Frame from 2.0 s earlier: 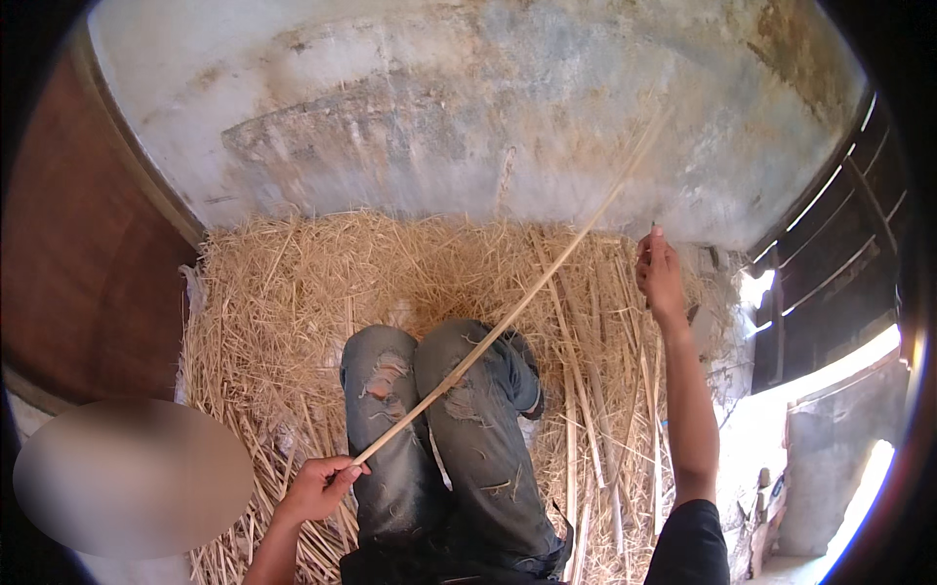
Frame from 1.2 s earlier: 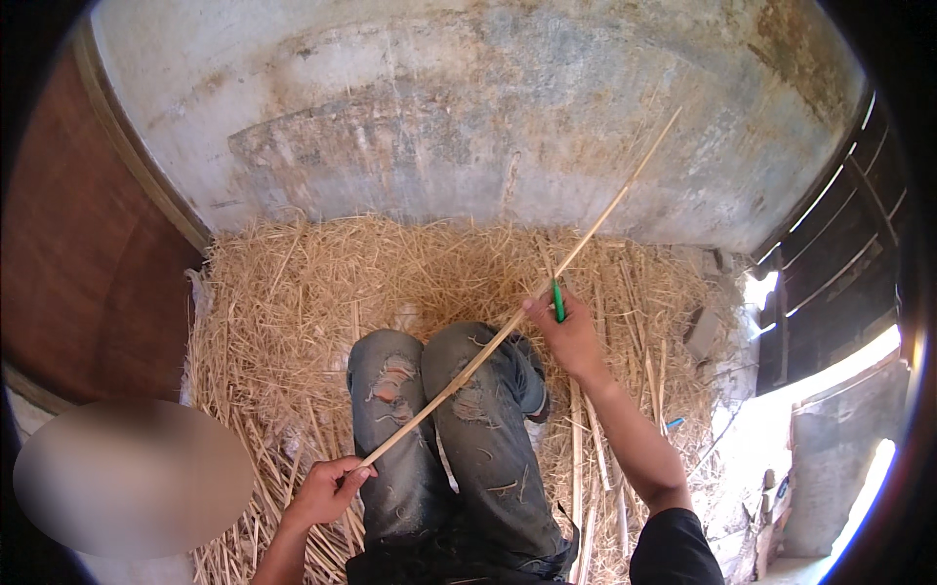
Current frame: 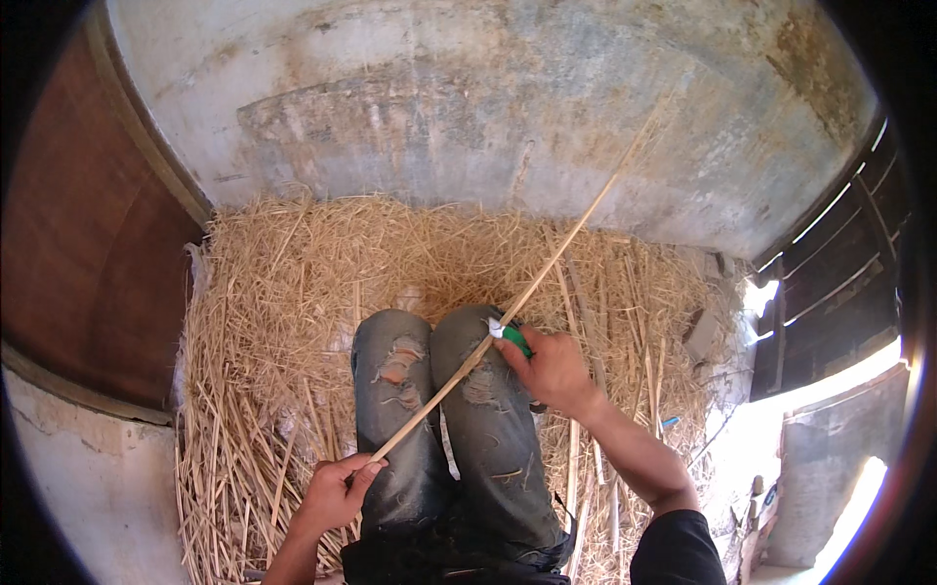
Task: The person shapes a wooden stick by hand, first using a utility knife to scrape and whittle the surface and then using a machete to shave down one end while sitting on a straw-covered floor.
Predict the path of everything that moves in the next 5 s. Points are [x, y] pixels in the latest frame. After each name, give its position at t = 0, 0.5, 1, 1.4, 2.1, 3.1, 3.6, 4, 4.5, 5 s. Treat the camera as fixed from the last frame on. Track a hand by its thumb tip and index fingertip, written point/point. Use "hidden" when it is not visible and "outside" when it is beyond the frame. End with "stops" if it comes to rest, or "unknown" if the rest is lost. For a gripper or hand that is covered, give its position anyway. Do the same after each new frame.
long thin wooden stick: [518, 304] [524, 312] [521, 302] [520, 304] [517, 310] [534, 308] [540, 317] [524, 317] [525, 312] [515, 315]
green utility knife: [514, 338] [564, 312] [504, 359] [504, 362] [542, 320] [563, 321] [659, 262] [547, 333] [505, 365] [697, 253]
left hand: [376, 468]/[381, 467] [374, 464]/[376, 471] [421, 427]/[418, 415] [427, 425]/[424, 408] [405, 441]/[406, 426] [405, 435]/[409, 427] [403, 435]/[409, 420] [414, 430]/[414, 421] [423, 437]/[432, 404] [419, 429]/[423, 412]
right hand: [508, 340]/[531, 344] [552, 319]/[559, 327] [496, 367]/[522, 377] [490, 369]/[520, 379] [524, 324]/[543, 343] [558, 316]/[572, 345] [650, 258]/[646, 294] [538, 329]/[553, 356] [495, 371]/[520, 378] [692, 250]/[682, 284]

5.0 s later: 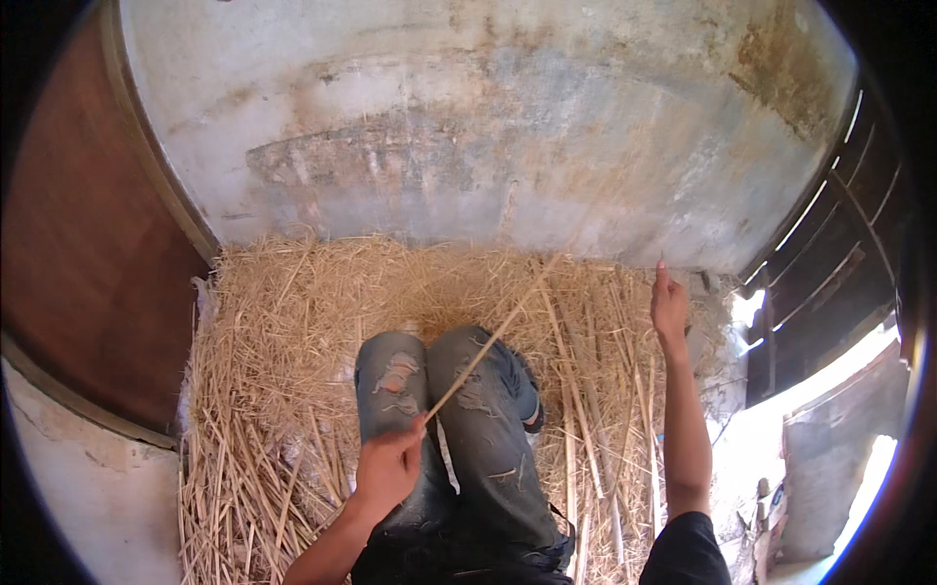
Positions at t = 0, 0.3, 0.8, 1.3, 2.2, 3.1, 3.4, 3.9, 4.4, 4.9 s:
long thin wooden stick: [498, 332] [514, 313] [473, 383] [444, 421] [520, 432] [461, 419] [451, 394] [465, 400] [488, 403] [482, 396]
green utility knife: [662, 268] [640, 279] [550, 349] [464, 447] hidden [645, 324] [465, 454] [497, 370] [564, 262] [552, 276]
left hand: [418, 435]/[421, 420] [457, 397]/[453, 377] [420, 493]/[419, 463] [404, 489]/[423, 450] [454, 520]/[468, 492] [432, 514]/[437, 480] [426, 492]/[434, 459] [431, 499]/[436, 464] [432, 529]/[438, 494] [421, 520]/[441, 493]
right hand: [656, 266]/[651, 298] [619, 273]/[608, 284] [511, 349]/[513, 325] [429, 450]/[425, 443] [538, 312]/[536, 337] [612, 316]/[602, 316] [471, 454]/[484, 447] [476, 395]/[494, 387] [562, 264]/[567, 277] [519, 299]/[534, 307]

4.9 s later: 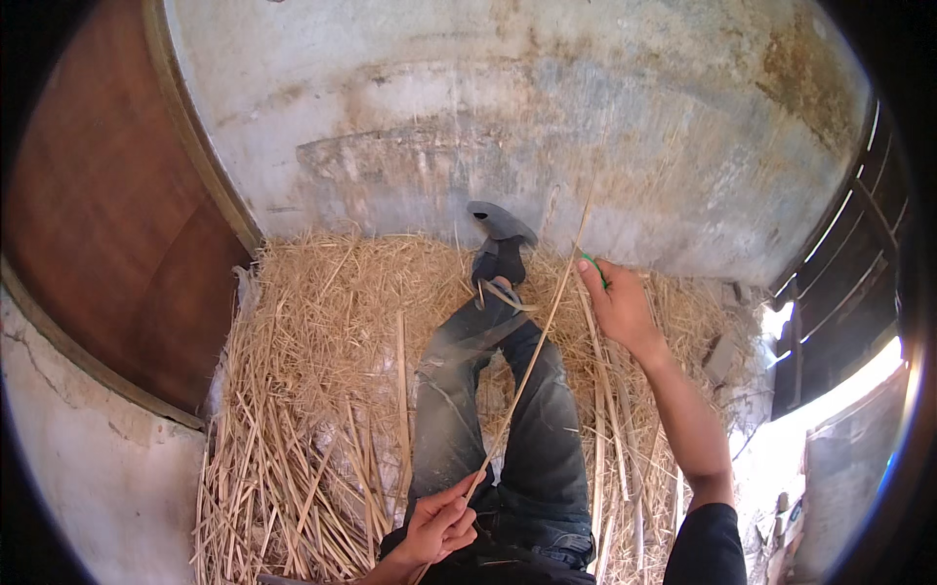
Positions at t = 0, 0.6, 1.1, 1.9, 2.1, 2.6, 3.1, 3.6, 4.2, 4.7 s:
long thin wooden stick: [524, 379] [487, 378] [488, 396] [491, 360] [474, 364] [485, 382] [459, 368] [461, 371] [432, 376] [457, 393]
green utility knife: [593, 266] [548, 269] [576, 226] [539, 256] [505, 309] [520, 299] [473, 408] [479, 384] [460, 353] [510, 240]
left hand: [458, 499]/[479, 474] [444, 485]/[470, 462] [441, 505]/[460, 482] [449, 482]/[454, 448] [442, 473]/[448, 440] [451, 478]/[457, 445] [440, 466]/[448, 434] [441, 471]/[447, 437] [422, 461]/[428, 426] [429, 493]/[436, 462]
right hand: [563, 286]/[575, 296] [532, 267]/[556, 283] [580, 218]/[598, 229] [514, 262]/[519, 277] [474, 322]/[482, 328] [490, 324]/[511, 324] [463, 419]/[497, 407] [468, 399]/[503, 388] [457, 353]/[482, 338] [502, 278]/[519, 267]

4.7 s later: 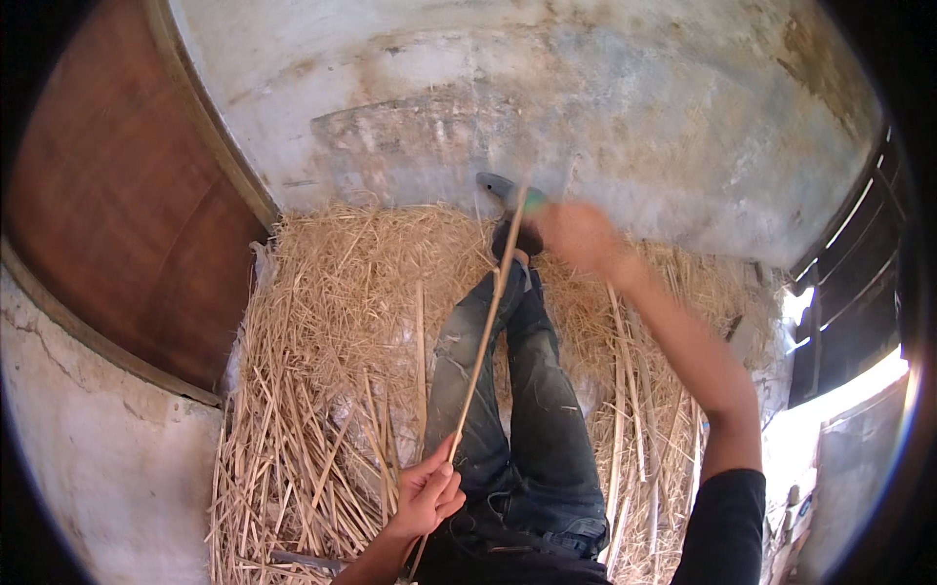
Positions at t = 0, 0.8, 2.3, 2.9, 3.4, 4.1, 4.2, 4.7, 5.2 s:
long thin wooden stick: [479, 361] [467, 348] [469, 351] [495, 363] [478, 346] [486, 344] [486, 345] [458, 347] [472, 361]
green utility knife: [536, 202] [589, 151] [479, 417] [573, 195] [583, 199] [521, 285] [519, 299] [472, 401] [504, 289]
left hand: [447, 466]/[456, 433] [427, 466]/[439, 436] [450, 446]/[459, 413] [455, 472]/[461, 436] [441, 458]/[457, 426] [458, 443]/[481, 407] [460, 439]/[480, 404] [445, 419]/[462, 396] [462, 437]/[462, 402]
right hand: [527, 241]/[545, 231] [577, 152]/[581, 180] [473, 420]/[503, 400] [558, 212]/[574, 223] [568, 192]/[571, 215] [480, 312]/[488, 313] [476, 327]/[486, 326] [464, 418]/[483, 391] [496, 301]/[523, 300]

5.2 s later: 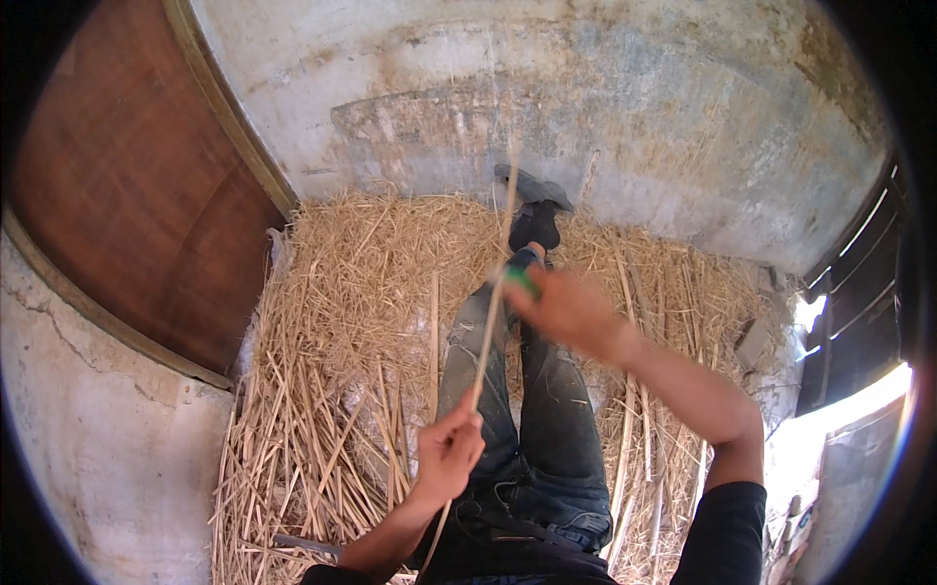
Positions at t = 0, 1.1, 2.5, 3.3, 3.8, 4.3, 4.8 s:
long thin wooden stick: [486, 348] [498, 356] [469, 358] [486, 366] [494, 338] [475, 334] [474, 346]
green utility knife: [520, 278] [569, 210] [647, 165] [601, 168] [550, 214] [506, 298] [509, 262]
left hand: [473, 424]/[474, 389] [462, 452]/[468, 422] [414, 489]/[414, 464] [418, 512]/[426, 488] [452, 485]/[466, 456] [455, 420]/[469, 384] [455, 436]/[461, 401]
right hand: [512, 290]/[538, 290] [548, 221]/[570, 213] [631, 158]/[624, 170] [573, 172]/[579, 193] [506, 239]/[518, 248] [490, 315]/[523, 309] [512, 274]/[543, 267]

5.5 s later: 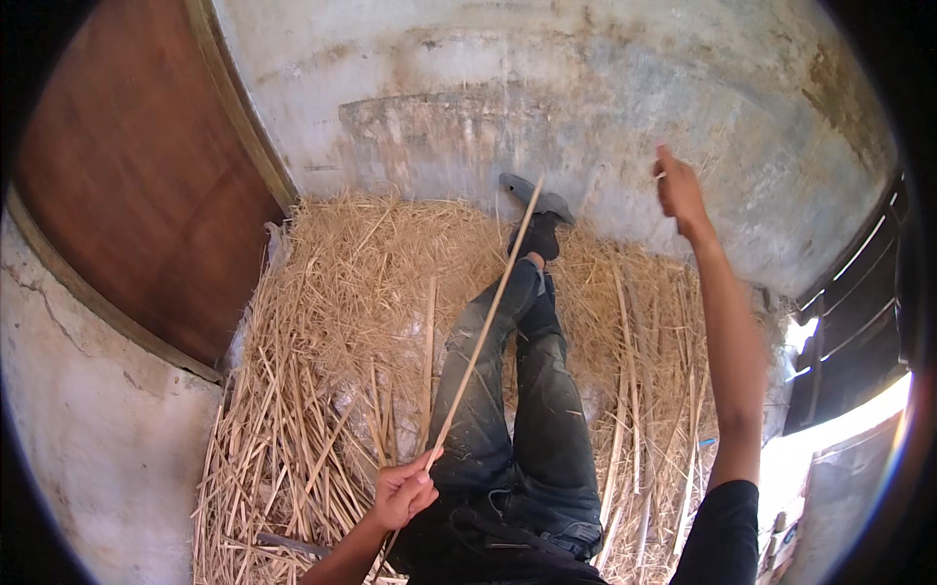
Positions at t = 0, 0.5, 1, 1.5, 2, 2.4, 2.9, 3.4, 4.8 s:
long thin wooden stick: [470, 366] [477, 360] [477, 367] [489, 367] [488, 355] [476, 359] [486, 367] [486, 354] [507, 394]
green utility knife: [505, 334] [493, 379] [563, 209] [603, 191] [540, 268] [494, 353] [540, 247] [610, 240] [624, 336]
left hand: [426, 477]/[442, 451] [442, 455]/[459, 425] [435, 461]/[441, 427] [433, 476]/[451, 448] [444, 450]/[469, 419] [451, 429]/[470, 397] [451, 461]/[469, 431] [454, 448]/[468, 415] [479, 462]/[491, 434]
right hand: [658, 144]/[655, 183] [498, 378]/[527, 368] [560, 222]/[582, 237] [587, 183]/[576, 213] [501, 300]/[514, 296] [482, 369]/[503, 354] [543, 266]/[558, 266] [574, 244]/[579, 256] [586, 332]/[581, 332]

